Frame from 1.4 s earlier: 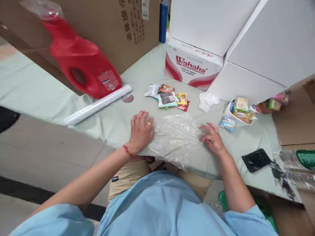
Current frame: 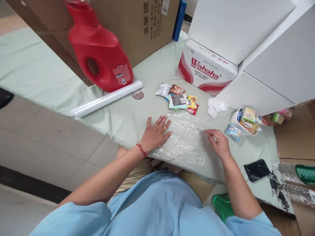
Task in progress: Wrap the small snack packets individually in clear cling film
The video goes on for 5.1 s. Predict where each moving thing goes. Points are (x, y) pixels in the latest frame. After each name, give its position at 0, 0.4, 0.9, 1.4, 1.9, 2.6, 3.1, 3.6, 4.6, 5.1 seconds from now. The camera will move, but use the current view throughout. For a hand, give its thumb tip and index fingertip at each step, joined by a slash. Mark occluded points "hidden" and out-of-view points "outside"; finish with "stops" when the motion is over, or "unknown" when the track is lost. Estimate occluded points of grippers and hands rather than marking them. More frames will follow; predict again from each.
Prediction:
green-edged yellow snack packet: hidden (174, 107) (174, 107) (176, 99) (181, 128) (183, 133) (179, 133) (179, 133) (179, 133) (181, 128)
blue snack packet: hidden (171, 100) (171, 100) (171, 100) (171, 100) (171, 100) (171, 100) (186, 102) (182, 133) (186, 131)
mint green snack packet: (178, 101) (177, 98) (199, 98) stops
right hand: (208, 134)/(203, 132) (186, 103)/(183, 97) (201, 99)/(203, 98) (186, 100)/(184, 98) (187, 133)/(186, 130) (185, 138)/(184, 132) (175, 102)/(178, 98) (193, 101)/(190, 102) (180, 139)/(181, 128) (185, 137)/(186, 126)

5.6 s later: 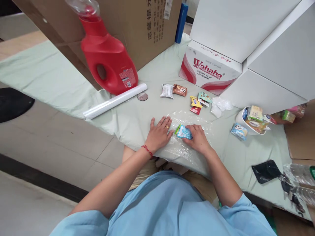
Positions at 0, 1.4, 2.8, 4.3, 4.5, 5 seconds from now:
clear cling film sheet: (186, 139) (188, 130) (186, 130) (193, 136) (191, 135) (180, 129)
green-edged yellow snack packet: (178, 131) (186, 135) hidden (188, 135) (187, 134) (179, 129)
left hand: (173, 130)/(174, 119) (166, 121)/(165, 123) (176, 128)/(179, 126) (190, 145)/(193, 135) (187, 144)/(192, 134) (186, 146)/(190, 141)
right hand: (184, 138)/(184, 127) (208, 136)/(206, 134) (188, 140)/(182, 136) (203, 139)/(201, 136) (201, 140)/(203, 139) (183, 126)/(184, 128)

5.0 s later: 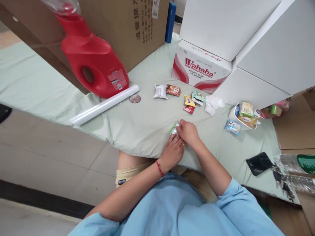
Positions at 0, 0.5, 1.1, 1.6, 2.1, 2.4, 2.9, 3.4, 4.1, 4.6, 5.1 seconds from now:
clear cling film sheet: (176, 130) (169, 135) (192, 132) (192, 146) (231, 136) (229, 134) (231, 137) stops
green-edged yellow snack packet: (174, 129) (168, 133) (191, 130) (191, 146) (231, 135) (229, 134) (231, 136) stops
blue snack packet: (176, 130) (170, 132) (193, 137) (189, 142) (228, 140) (227, 138) (230, 141) stops
clear cling film sheet: (210, 109) (210, 109) (210, 109) (210, 109) (210, 109) (210, 109) (207, 109) (194, 142) (188, 137) (187, 143) (187, 142)
left hand: (182, 146)/(186, 140) (170, 153)/(176, 156) (169, 144)/(170, 142) (193, 148)/(187, 144) (163, 131)/(163, 130) (163, 133)/(163, 126) (161, 133)/(163, 127) (184, 142)/(181, 146) (179, 137)/(174, 140) (181, 140)/(177, 141) (181, 145)/(177, 143)
right hand: (179, 126)/(179, 128) (163, 134)/(170, 124) (198, 131)/(196, 126) (197, 148)/(194, 142) (234, 135)/(235, 139) (236, 133)/(238, 133) (207, 115)/(206, 114) (197, 144)/(198, 145) (197, 146)/(197, 148) (191, 146)/(190, 144) (196, 144)/(195, 145)

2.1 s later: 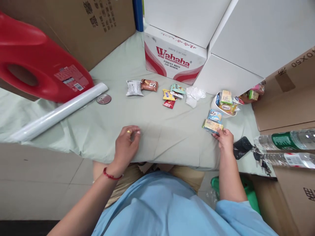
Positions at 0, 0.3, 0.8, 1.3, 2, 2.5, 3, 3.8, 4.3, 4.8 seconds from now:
clear cling film sheet: (191, 102) (191, 102) (187, 102) (173, 139) (166, 135) (164, 141) (165, 140) (167, 145) (170, 141) (170, 140)
left hand: (139, 132)/(141, 130) (141, 134)/(141, 126) (139, 134)/(141, 127) (162, 140)/(161, 145) (155, 137)/(151, 140) (156, 140)/(154, 141) (160, 144)/(157, 143) (162, 139)/(161, 145) (157, 147)/(156, 139) (155, 142)/(149, 145)
right hand: (216, 125)/(218, 128) (218, 123)/(220, 122) (189, 108)/(188, 108) (176, 141)/(179, 141) (177, 143)/(179, 144) (171, 143)/(170, 142) (175, 141)/(175, 142) (179, 141)/(180, 139) (189, 136)/(190, 136) (191, 136)/(193, 137)

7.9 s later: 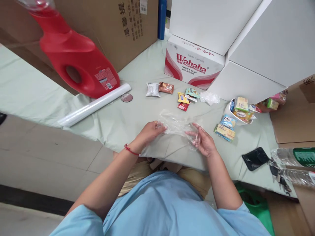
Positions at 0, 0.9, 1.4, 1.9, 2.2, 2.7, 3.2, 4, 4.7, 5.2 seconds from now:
clear cling film sheet: (178, 128) (174, 132) (181, 129) (177, 130) (176, 127) (177, 129) (183, 130) (179, 136) stops
white snack packet: (153, 90) (153, 90) (153, 90) (153, 90) (153, 90) (153, 90) (153, 90) (153, 90) (171, 114) (176, 126)
left hand: (167, 124)/(163, 128) (152, 127)/(157, 118) (161, 136)/(165, 126) (165, 141)/(166, 127) (165, 138)/(164, 122) (159, 130)/(160, 120) (157, 127)/(158, 121) (164, 131)/(165, 121) stops
right hand: (198, 126)/(192, 124) (194, 129)/(192, 131) (201, 139)/(202, 137) (169, 110)/(168, 109) (175, 104)/(173, 101) (190, 153)/(187, 140) (154, 157)/(149, 145) (159, 106)/(162, 97) (176, 118)/(170, 110) (179, 132)/(176, 121)

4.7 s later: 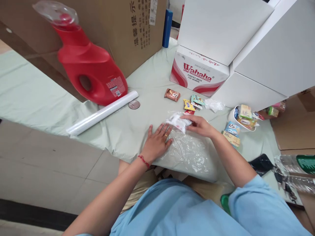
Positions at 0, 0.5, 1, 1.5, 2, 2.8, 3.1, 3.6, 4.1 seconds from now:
clear cling film sheet: (190, 147) (190, 147) (190, 147) (187, 139) (186, 130) (189, 132) (183, 131) (183, 131) (190, 133)
white snack packet: (179, 122) (184, 133) (190, 136) (190, 136) (190, 136) (189, 134) (184, 131) (182, 132) (189, 132)
left hand: (172, 139)/(173, 128) (171, 139)/(173, 128) (167, 140)/(170, 130) (161, 149)/(163, 149) (163, 116)/(162, 114) (186, 140)/(191, 135) (181, 141)/(186, 141) (175, 127)/(170, 126) (191, 143)/(192, 137)
right hand: (184, 126)/(178, 117) (186, 139)/(184, 128) (196, 164)/(194, 149) (206, 158)/(202, 158) (207, 133)/(205, 133) (192, 119)/(190, 119) (189, 140)/(179, 134) (189, 141)/(179, 136) (198, 144)/(192, 139)

